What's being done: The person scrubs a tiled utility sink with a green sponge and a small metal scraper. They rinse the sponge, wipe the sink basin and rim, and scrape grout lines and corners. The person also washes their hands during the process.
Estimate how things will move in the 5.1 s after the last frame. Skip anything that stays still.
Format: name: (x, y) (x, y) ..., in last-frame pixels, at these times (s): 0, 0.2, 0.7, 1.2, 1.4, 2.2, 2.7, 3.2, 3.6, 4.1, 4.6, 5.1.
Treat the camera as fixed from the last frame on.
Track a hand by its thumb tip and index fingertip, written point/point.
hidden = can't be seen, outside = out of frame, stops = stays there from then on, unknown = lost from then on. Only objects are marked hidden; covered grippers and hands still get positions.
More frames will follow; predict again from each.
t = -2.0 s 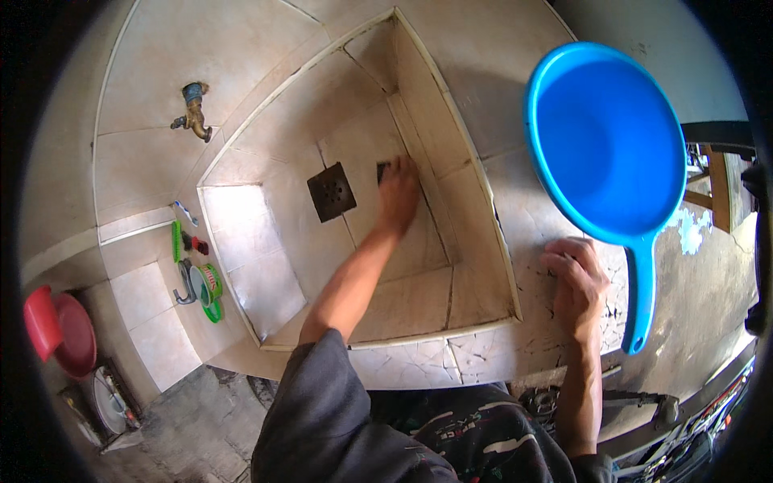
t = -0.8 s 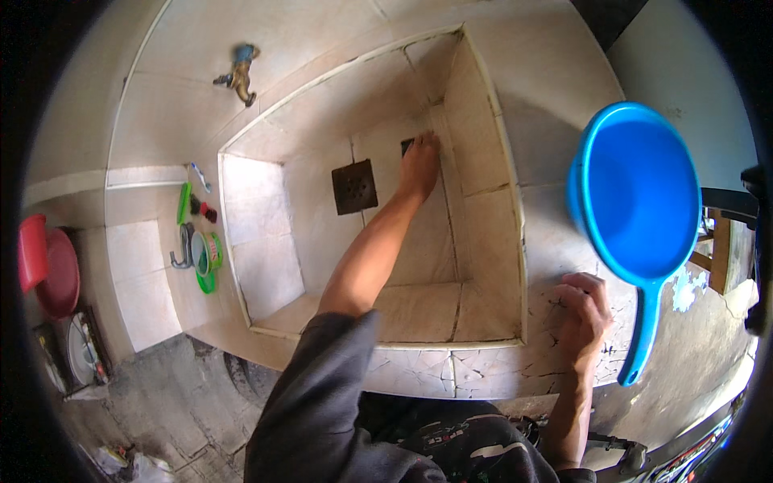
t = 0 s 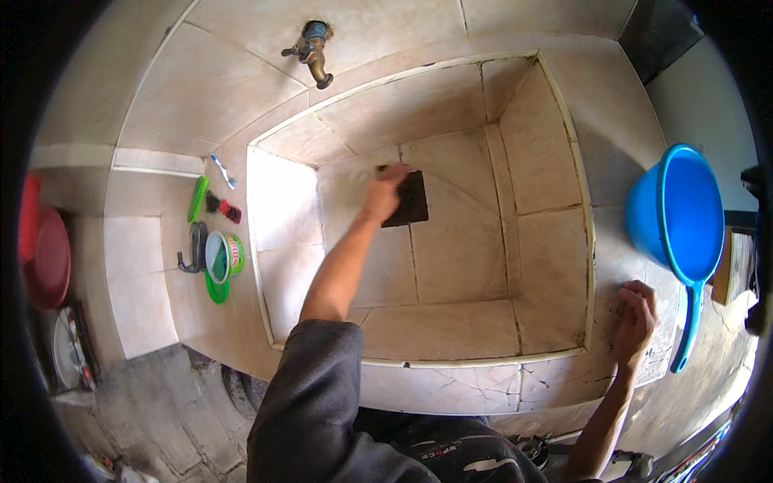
dark green scouring sponge: (386, 173) (329, 184) (421, 167) (450, 156) (482, 158) (461, 151) (477, 186) (470, 243) (453, 219) (470, 238) (475, 197) (493, 230)
left hand: (388, 197)/(404, 179) (342, 195)/(344, 176) (368, 183)/(373, 166) (470, 184)/(465, 147) (494, 192)/(489, 152) (496, 190)/(489, 152) (497, 219)/(495, 178) (481, 254)/(486, 219) (468, 250)/(465, 215) (456, 272)/(471, 243) (477, 238)/(477, 196) (496, 228)/(502, 186)
right hand: (633, 300)/(624, 293) (634, 299)/(628, 293) (638, 303)/(631, 296) (632, 304)/(628, 300) (630, 306)/(627, 301) (626, 304)/(623, 298) (621, 302)/(619, 299) (615, 308)/(614, 301) (619, 304)/(617, 302) (626, 301)/(622, 296) (635, 299)/(627, 292) (623, 298)/(618, 295)

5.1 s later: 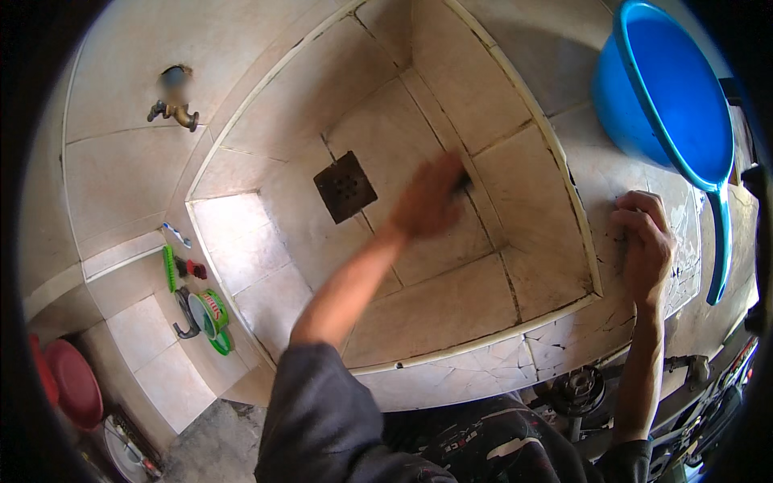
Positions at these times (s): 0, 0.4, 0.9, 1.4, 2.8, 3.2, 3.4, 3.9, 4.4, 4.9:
dark green scouring sponge: (454, 181) (431, 116) (428, 93) (423, 97) (344, 156) (390, 158) (410, 127) (432, 130) (300, 165) (301, 209)
left hand: (456, 178)/(445, 130) (456, 156)/(438, 110) (425, 116)/(415, 89) (411, 120)/(415, 100) (356, 149)/(365, 131) (394, 158)/(401, 133) (416, 144)/(421, 120) (431, 137)/(444, 117) (314, 193)/(314, 177) (308, 213)/(302, 198)
right hand: (627, 218)/(619, 216) (621, 224)/(616, 218) (628, 220)/(627, 217) (642, 221)/(634, 217) (615, 229)/(621, 221) (621, 225)/(624, 218) (625, 220)/(625, 216) (632, 218)/(624, 214) (647, 212)/(637, 205) (657, 214)/(647, 204)

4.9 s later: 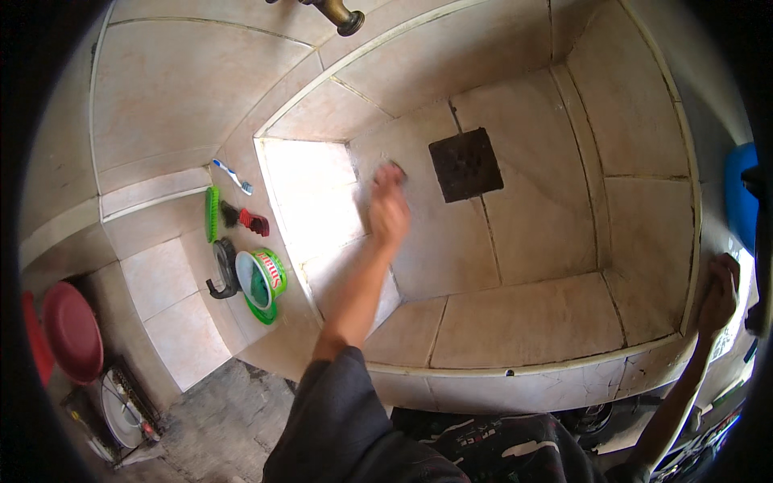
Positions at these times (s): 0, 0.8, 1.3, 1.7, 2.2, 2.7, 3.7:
dark green scouring sponge: (393, 174) (390, 167) (422, 192) (385, 149) (437, 235) (375, 189) (463, 247)
left hand: (400, 180)/(395, 162) (401, 193)/(394, 173) (428, 196)/(423, 172) (401, 183)/(399, 165) (417, 222)/(429, 204) (402, 224)/(409, 206) (441, 264)/(470, 256)
right hand: (720, 275)/(716, 264) (716, 278)/(713, 271) (718, 276)/(712, 267) (717, 272)/(711, 265) (716, 263)/(711, 255) (717, 265)/(712, 254) (721, 258)/(715, 244)

